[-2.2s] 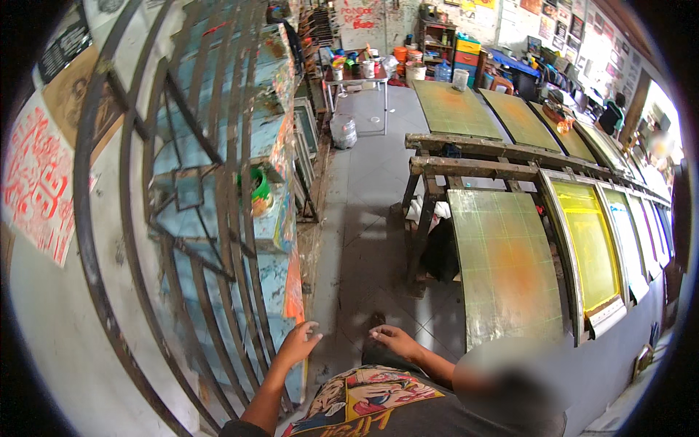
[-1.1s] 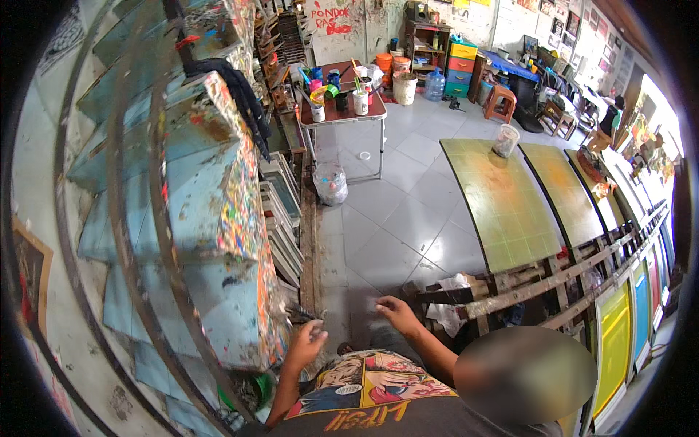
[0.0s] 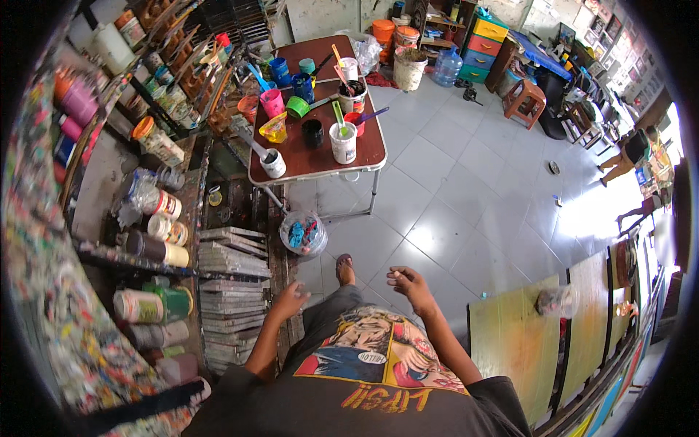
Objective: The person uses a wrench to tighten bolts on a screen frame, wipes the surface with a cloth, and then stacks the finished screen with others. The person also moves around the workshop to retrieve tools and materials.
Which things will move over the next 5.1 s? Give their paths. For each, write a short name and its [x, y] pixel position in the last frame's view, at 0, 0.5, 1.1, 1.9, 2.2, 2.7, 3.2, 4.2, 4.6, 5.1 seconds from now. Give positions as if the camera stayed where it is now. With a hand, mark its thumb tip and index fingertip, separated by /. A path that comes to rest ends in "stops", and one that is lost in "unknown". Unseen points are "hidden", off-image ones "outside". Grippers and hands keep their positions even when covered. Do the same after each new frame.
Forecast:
black ink jar: [312, 133] [312, 133] [312, 133] [309, 135] [305, 135] [282, 143] [191, 185] [184, 194] [184, 186] [184, 186]
left hand: [309, 295]/[303, 284] [333, 184]/[326, 177] [317, 164]/[301, 164] [321, 153]/[305, 146] [318, 151]/[303, 151] [298, 160]/[282, 163] [203, 189]/[187, 204] [198, 198]/[182, 218] [294, 207]/[295, 212] [332, 174]/[353, 181]
right hand: [397, 272]/[393, 270] [435, 237]/[434, 241] [467, 172]/[467, 174] [456, 199]/[458, 198] [455, 204]/[454, 203] [444, 186]/[443, 185] [446, 184]/[446, 182] [437, 184]/[437, 182] [431, 186]/[431, 185] [435, 189]/[436, 190]

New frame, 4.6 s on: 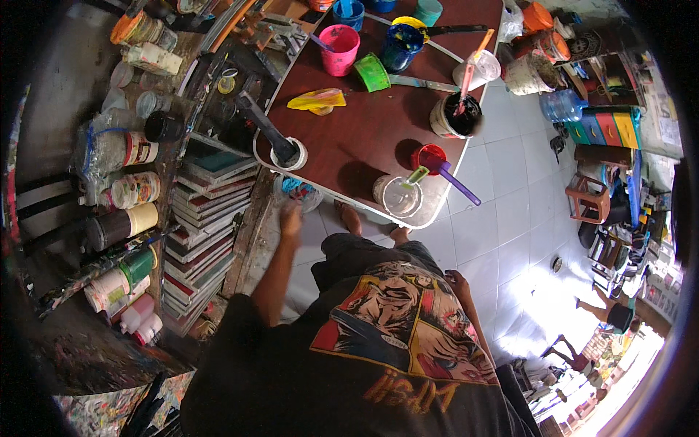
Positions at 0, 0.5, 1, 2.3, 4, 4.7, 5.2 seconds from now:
white cup with green spatula: [398, 196] [398, 196] [397, 190] [369, 155] stops
left hand: [297, 202]/[295, 201] [361, 192]/[380, 205] [365, 179]/[384, 186] [328, 182]/[363, 175] [429, 201]/[426, 202] [490, 154]/[484, 156] [486, 114]/[478, 118]
right hand: [444, 278]/[447, 271] [445, 280]/[447, 275] [447, 283]/[449, 279] [454, 286]/[454, 283] [541, 198]/[539, 198] [552, 116]/[552, 116] [546, 101]/[544, 101]

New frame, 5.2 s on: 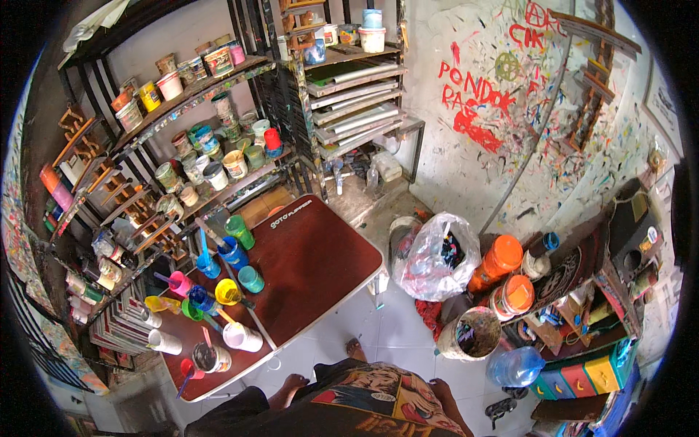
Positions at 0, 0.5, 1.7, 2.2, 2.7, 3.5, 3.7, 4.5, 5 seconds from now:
teal ink jar: [251, 280] [251, 280] [251, 280] [251, 280] [251, 280] [252, 278] [266, 278] [377, 225] [398, 112]
left hand: [308, 381]/[304, 381] [308, 347]/[309, 351] [342, 412]/[339, 415] [318, 423]/[316, 424] outside outside outside [305, 362]/[306, 364] [321, 317]/[321, 321]
right hand: [426, 385]/[429, 383] [429, 361]/[433, 359] [411, 302]/[412, 299] [309, 300]/[307, 287] [264, 300]/[261, 278] [261, 291]/[265, 275] [273, 288]/[277, 275] [379, 244]/[386, 229] [397, 132]/[406, 120]

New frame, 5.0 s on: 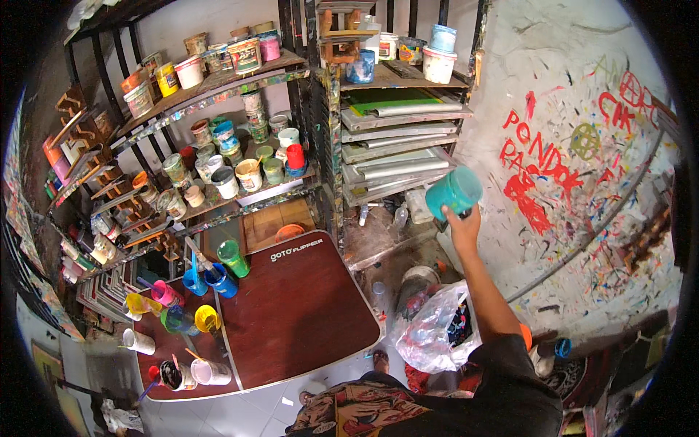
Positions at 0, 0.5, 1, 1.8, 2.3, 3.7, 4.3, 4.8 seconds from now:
teal ink jar: [453, 193] [426, 76] [392, 63] [375, 64] stops
left hand: [298, 373]/[298, 375] [313, 360]/[313, 363] [311, 355]/[313, 359] outside outside [258, 397]/[270, 393] [253, 405]/[262, 400] [249, 413]/[263, 409]
right hand: [443, 210]/[459, 194] [416, 88]/[430, 80] [383, 72]/[398, 73] [411, 65]/[409, 60] [368, 289]/[362, 284] [255, 424]/[233, 408] [250, 431]/[227, 413] outside/[237, 433]

